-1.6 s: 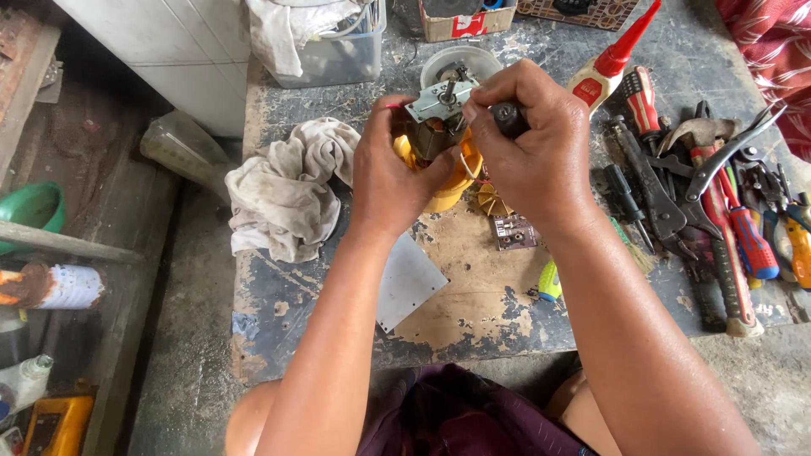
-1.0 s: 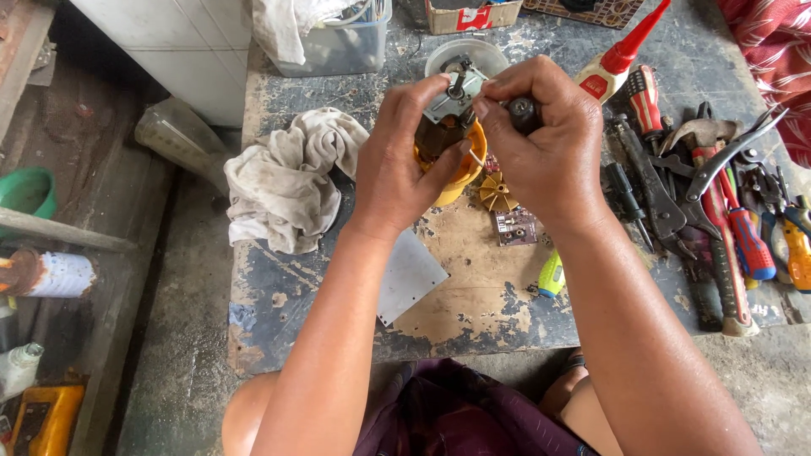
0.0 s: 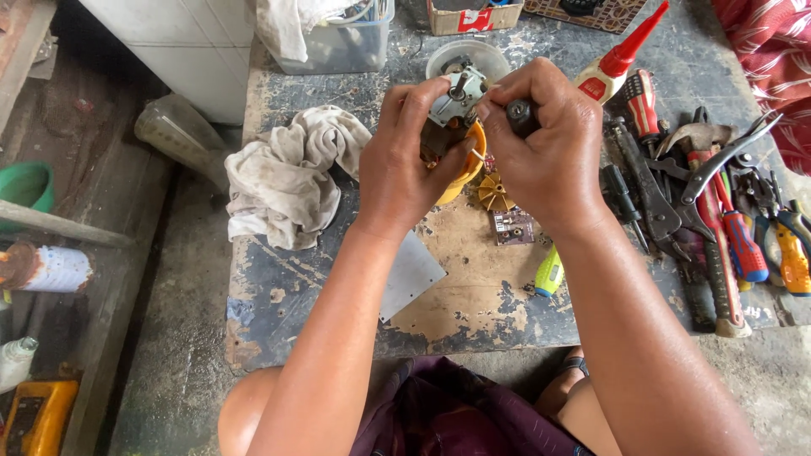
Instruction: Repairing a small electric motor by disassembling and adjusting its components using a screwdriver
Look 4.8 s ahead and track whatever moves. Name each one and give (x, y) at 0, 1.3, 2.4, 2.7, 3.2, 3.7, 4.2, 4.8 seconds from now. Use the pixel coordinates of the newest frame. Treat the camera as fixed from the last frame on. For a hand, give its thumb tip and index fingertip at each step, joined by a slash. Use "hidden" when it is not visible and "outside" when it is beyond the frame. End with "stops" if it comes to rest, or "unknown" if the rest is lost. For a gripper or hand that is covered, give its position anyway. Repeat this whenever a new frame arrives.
small electric motor: (451, 117) (451, 117) (441, 114) (454, 133) (469, 144) stops
black-handled screwdriver: (521, 118) (533, 101) (590, 25) (540, 60) (502, 91) (502, 92) (504, 90) (511, 83)
left hand: (460, 146)/(447, 86) (478, 139)/(451, 73) (464, 136)/(435, 89) (468, 156)/(442, 105) (474, 170)/(451, 118) (471, 172)/(455, 114) stops
right hand: (488, 102)/(498, 104) (489, 102)/(510, 102) (554, 33)/outside (554, 39)/(605, 16) (523, 58)/(559, 43) (523, 61)/(558, 48) (527, 58)/(562, 47) (538, 47)/(565, 35)

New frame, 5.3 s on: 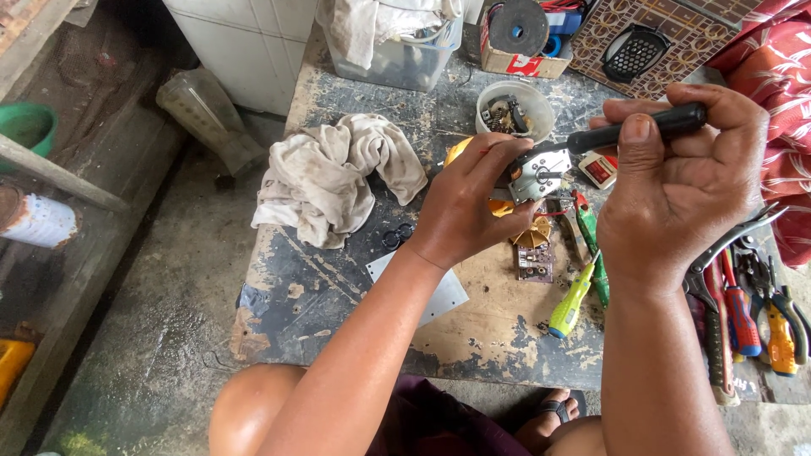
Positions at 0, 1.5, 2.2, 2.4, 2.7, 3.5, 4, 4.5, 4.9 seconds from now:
black-handled screwdriver: (612, 134) (604, 143) (593, 149) (601, 146) (607, 143) (605, 143) (605, 144) (605, 146) (612, 146)
right hand: (648, 108)/(680, 102) (617, 104)/(684, 120) (612, 123)/(662, 126) (626, 117)/(671, 121) (636, 111)/(682, 117) (633, 115)/(674, 118) (625, 116)/(666, 124) (621, 126)/(655, 120) (625, 133)/(663, 119)

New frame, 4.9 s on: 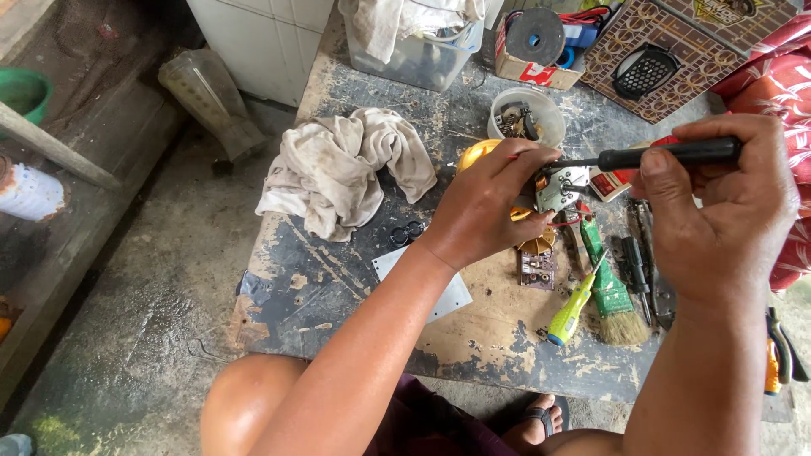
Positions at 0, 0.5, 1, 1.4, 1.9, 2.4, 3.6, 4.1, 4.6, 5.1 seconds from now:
small electric motor: (556, 187) (560, 191) (562, 193) (559, 188) (496, 127) (520, 129) (533, 139) (561, 163) (557, 168) (556, 169)
black-handled screwdriver: (636, 158) (641, 166) (638, 168) (672, 156) (625, 185) (570, 202) (569, 212) (660, 174) (645, 179) (631, 190)
left hand: (543, 215)/(555, 155) (546, 214)/(561, 158) (541, 215)/(561, 161) (551, 215)/(561, 161) (503, 115)/(486, 94) (519, 103)/(495, 103) (550, 142)/(507, 115) (568, 196)/(555, 138) (567, 198)/(560, 128) (563, 202)/(564, 122)
right hand: (650, 146)/(689, 136) (656, 152)/(674, 155) (656, 165)/(672, 144) (703, 134)/(754, 109) (586, 171)/(594, 151) (526, 174)/(561, 158) (530, 188)/(562, 177) (616, 144)/(629, 116) (597, 163)/(612, 135) (597, 173)/(604, 165)

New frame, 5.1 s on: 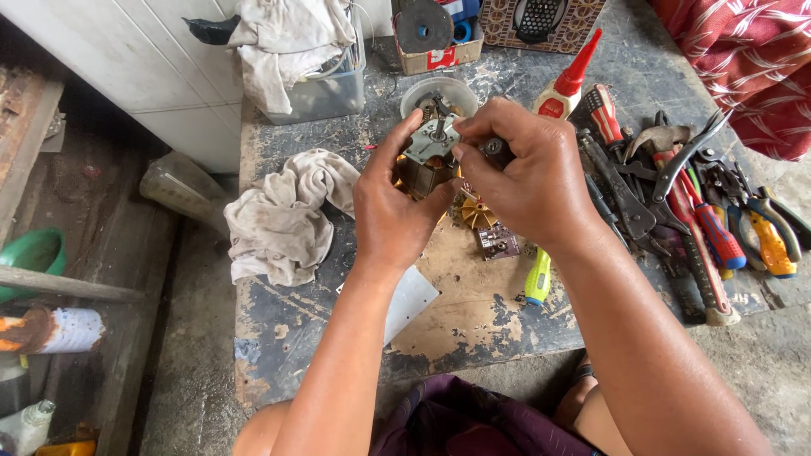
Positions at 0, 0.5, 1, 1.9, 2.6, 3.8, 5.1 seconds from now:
small electric motor: (428, 157) (426, 158) (426, 158) (429, 159) (394, 143) (386, 141) (437, 178)
black-handled screwdriver: (497, 151) (508, 147) (501, 150) (497, 146) (523, 155) (471, 198) (519, 140)
left hand: (453, 182)/(421, 113) (451, 183)/(416, 111) (450, 179)/(417, 112) (452, 182)/(423, 112) (396, 139)/(333, 98) (401, 146)/(315, 85) (448, 181)/(399, 100)
right hand: (462, 147)/(462, 139) (467, 147)/(472, 146) (459, 149)/(460, 148) (459, 147)/(468, 152) (468, 163)/(518, 104) (422, 194)/(428, 163) (467, 132)/(469, 138)

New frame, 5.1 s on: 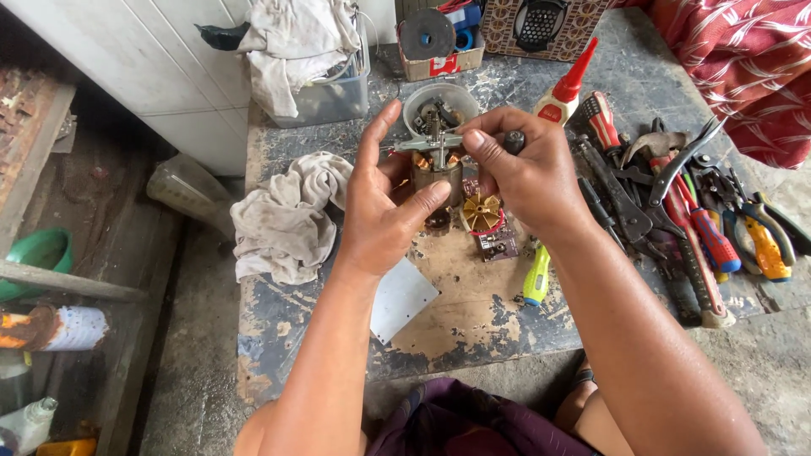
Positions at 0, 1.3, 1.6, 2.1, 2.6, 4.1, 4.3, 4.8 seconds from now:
small electric motor: (436, 179) (420, 175) (427, 197) (418, 183) (413, 150) (396, 164) (393, 163) (391, 173)
black-handled screwdriver: (514, 143) (496, 157) (497, 162) (500, 170) (492, 199) (469, 216) (469, 215) (474, 194)
left hand: (446, 181)/(400, 104) (446, 189)/(404, 108) (434, 187)/(412, 121) (356, 131)/(406, 143) (386, 146)/(394, 141) (373, 157)/(396, 150) (366, 158)/(396, 149) (350, 147)/(399, 145)
right hand: (464, 135)/(466, 141) (450, 149)/(455, 151) (449, 158)/(442, 141) (452, 172)/(454, 154) (453, 173)/(451, 171) (414, 203)/(423, 199) (410, 203)/(421, 199) (416, 201)/(424, 182)

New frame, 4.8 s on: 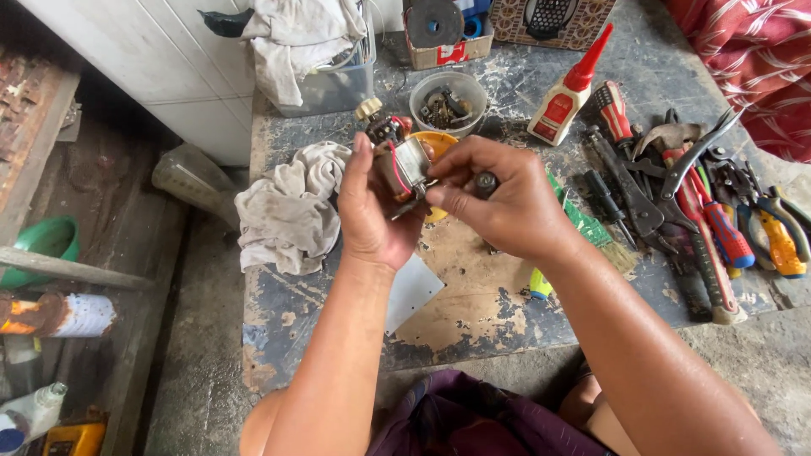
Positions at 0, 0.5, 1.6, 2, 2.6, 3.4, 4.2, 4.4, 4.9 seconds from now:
small electric motor: (399, 162) (406, 161) (384, 155) (383, 157) (384, 156) (390, 155) (399, 152) (399, 152) (403, 157)
black-handled screwdriver: (484, 185) (478, 186) (454, 220) (446, 222) (452, 221) (464, 217) (463, 222) (464, 220) (455, 227)
left hand: (358, 134)/(408, 133) (383, 141)/(412, 144) (369, 131)/(382, 132) (368, 137)/(381, 135) (368, 137)/(383, 137) (376, 135)/(386, 132) (380, 133)/(401, 134) (379, 138)/(399, 132) (384, 140)/(398, 124)
right hand: (424, 191)/(433, 172) (434, 196)/(439, 178) (458, 227)/(457, 209) (450, 229)/(451, 214) (458, 227)/(457, 214) (468, 225)/(471, 210) (466, 237)/(467, 221) (474, 226)/(478, 224) (469, 222)/(450, 234)

